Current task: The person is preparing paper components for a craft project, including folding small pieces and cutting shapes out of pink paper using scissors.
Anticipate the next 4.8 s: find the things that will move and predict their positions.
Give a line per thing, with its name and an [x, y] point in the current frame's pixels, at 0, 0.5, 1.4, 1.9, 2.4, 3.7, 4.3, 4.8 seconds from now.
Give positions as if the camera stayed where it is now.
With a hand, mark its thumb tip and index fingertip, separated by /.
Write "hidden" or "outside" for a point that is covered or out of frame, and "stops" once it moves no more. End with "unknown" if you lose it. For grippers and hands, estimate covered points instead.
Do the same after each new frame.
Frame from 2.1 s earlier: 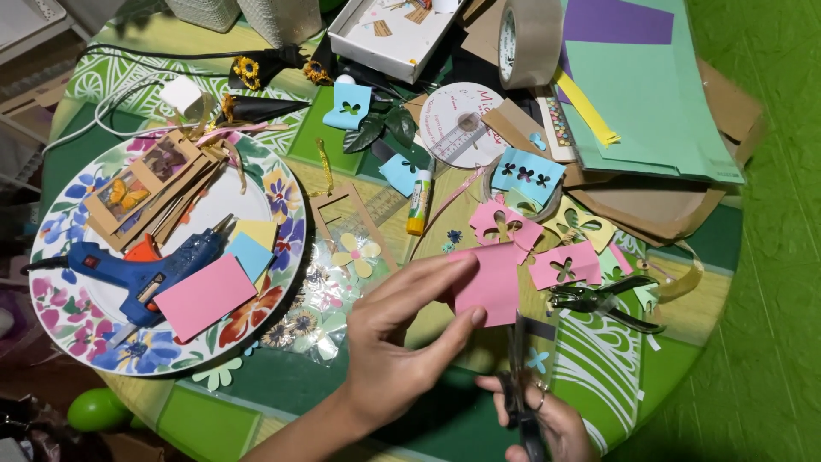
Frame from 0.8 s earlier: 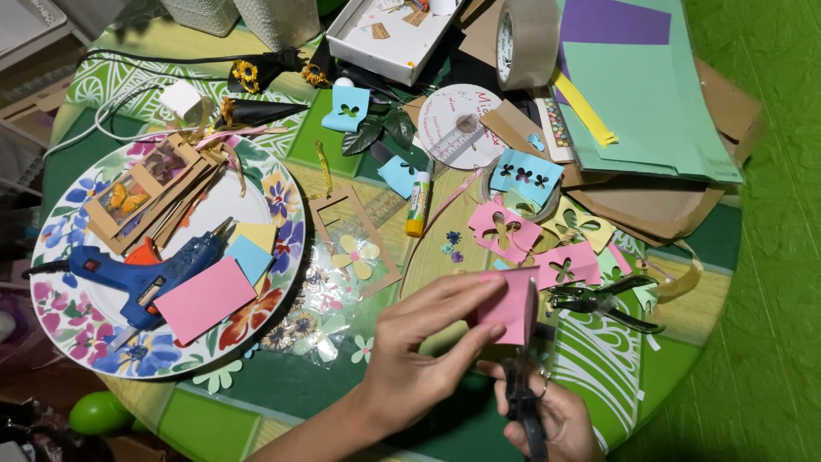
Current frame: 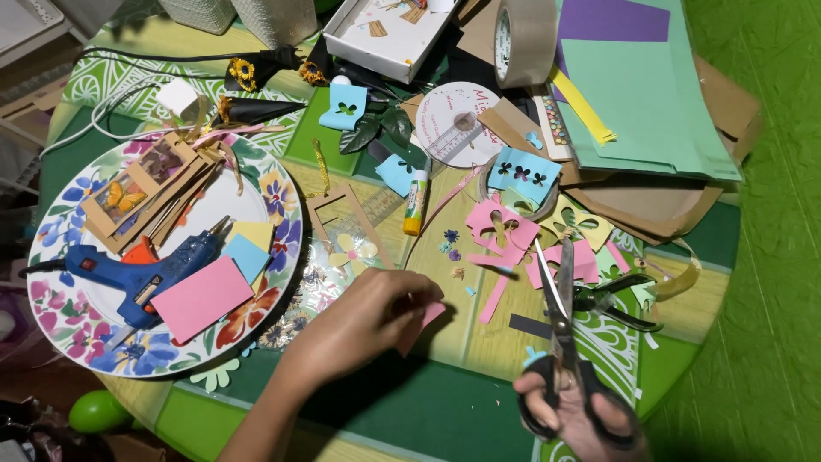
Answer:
black-handled scissors: [563, 344] [599, 360] [636, 369] [612, 308] [558, 249] [491, 153] [422, 200] [426, 201]
pink paper rectangle: [425, 321] hidden hidden hidden hidden [392, 330] stops
narrow pink paper strip: [491, 262] [491, 262] [518, 286] [541, 306] [506, 303] [421, 179] [340, 151] [359, 162]
left hand: [420, 314]/[441, 313] [472, 287]/[476, 279] [501, 281]/[490, 269] [517, 328]/[525, 314] [497, 333]/[505, 328] [443, 175]/[437, 172] [367, 154]/[373, 143] [388, 153]/[388, 157]
right hand: [594, 401]/[519, 389] [632, 434]/[557, 404] [650, 444]/[582, 406] [590, 353]/[562, 344] [525, 295]/[520, 284] [452, 174]/[451, 179] [416, 253]/[402, 231] [416, 252]/[402, 225]

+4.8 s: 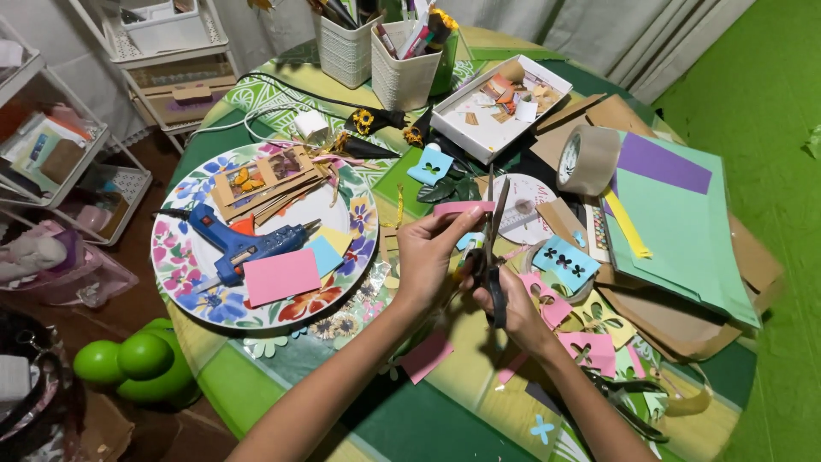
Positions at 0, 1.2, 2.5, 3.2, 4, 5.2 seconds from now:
black-handled scissors: [489, 257] [489, 254] [487, 253] [489, 258] [510, 178] [503, 172]
narrow pink paper strip: [463, 208] [466, 212] [464, 211] [464, 212] [481, 121] [480, 120]
left hand: [485, 208]/[481, 211] [489, 213]/[485, 215] [487, 213]/[483, 216] [489, 213]/[482, 219] [508, 121]/[504, 127] [509, 123]/[503, 127]
right hand: [471, 294]/[461, 271] [467, 283]/[465, 272] [464, 282]/[462, 270] [466, 291]/[462, 273] [485, 210]/[477, 205] [480, 214]/[472, 196]

